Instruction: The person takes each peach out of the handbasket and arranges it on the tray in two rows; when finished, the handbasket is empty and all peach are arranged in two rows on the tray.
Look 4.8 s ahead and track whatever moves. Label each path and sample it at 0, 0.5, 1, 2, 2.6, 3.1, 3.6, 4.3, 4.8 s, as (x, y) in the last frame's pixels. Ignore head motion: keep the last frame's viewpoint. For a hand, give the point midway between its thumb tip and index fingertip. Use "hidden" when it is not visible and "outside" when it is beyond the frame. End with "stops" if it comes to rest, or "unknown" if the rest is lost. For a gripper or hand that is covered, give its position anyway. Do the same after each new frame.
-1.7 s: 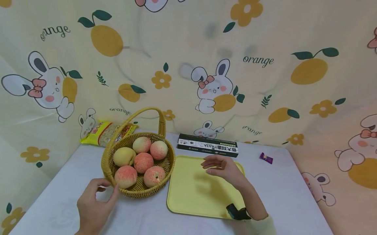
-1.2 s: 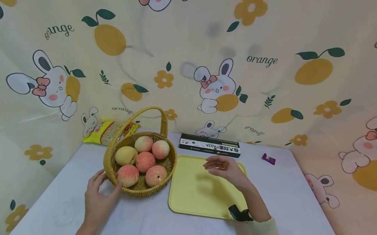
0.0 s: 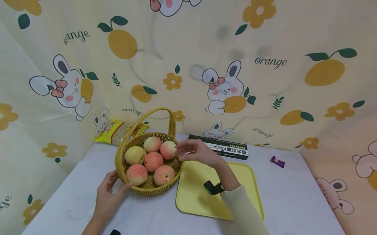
right hand: (181, 154) (171, 149) (166, 143) (165, 146) (168, 152) (169, 152) (170, 152) stops

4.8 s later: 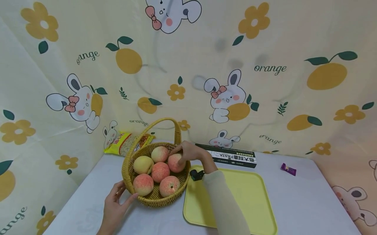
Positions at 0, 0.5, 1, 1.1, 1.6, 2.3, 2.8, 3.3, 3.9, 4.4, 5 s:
pink peach: (176, 163) (176, 156) (189, 153) (191, 153) (204, 164) (204, 174) (205, 172) stops
right hand: (178, 160) (178, 153) (193, 147) (196, 147) (208, 159) (208, 167) (206, 167) (204, 169) (203, 168) (204, 164) (180, 150)

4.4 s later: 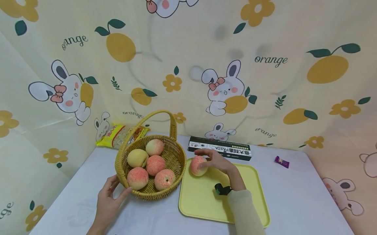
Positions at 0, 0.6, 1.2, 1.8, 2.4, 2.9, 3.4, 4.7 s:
cream and pink peach: (154, 148) (154, 148) (154, 148) (154, 148) (154, 148) (154, 148) (156, 147) (164, 145)
right hand: (200, 158) (176, 144) (158, 153) (158, 144) (156, 146) (156, 146) (157, 147) (167, 141)

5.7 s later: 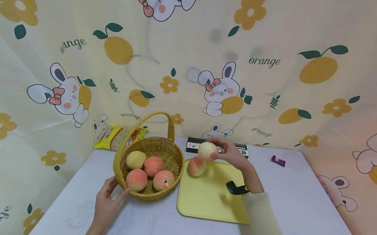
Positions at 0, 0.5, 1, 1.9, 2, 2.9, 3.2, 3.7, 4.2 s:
cream and pink peach: (208, 151) (222, 162) (225, 171) (221, 171) stops
right hand: (212, 148) (226, 158) (228, 166) (222, 169) (222, 168) (222, 166) (221, 165) (222, 164) (223, 160)

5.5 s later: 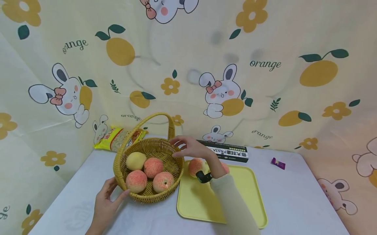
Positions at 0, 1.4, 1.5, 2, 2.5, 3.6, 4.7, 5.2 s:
deep pink peach: (153, 168) (153, 168) (153, 168) (153, 168) (153, 168) (154, 163) (181, 151) (201, 155)
right hand: (175, 148) (157, 158) (157, 158) (156, 163) (156, 164) (155, 159) (182, 148) (202, 153)

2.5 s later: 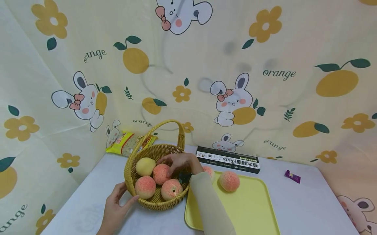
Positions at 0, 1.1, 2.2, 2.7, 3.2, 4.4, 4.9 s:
deep pink peach: (162, 174) (164, 168) (191, 158) (211, 163) (233, 166) (257, 183) (255, 186)
right hand: (165, 170) (164, 165) (191, 155) (212, 161) (234, 163) (259, 179) (257, 182)

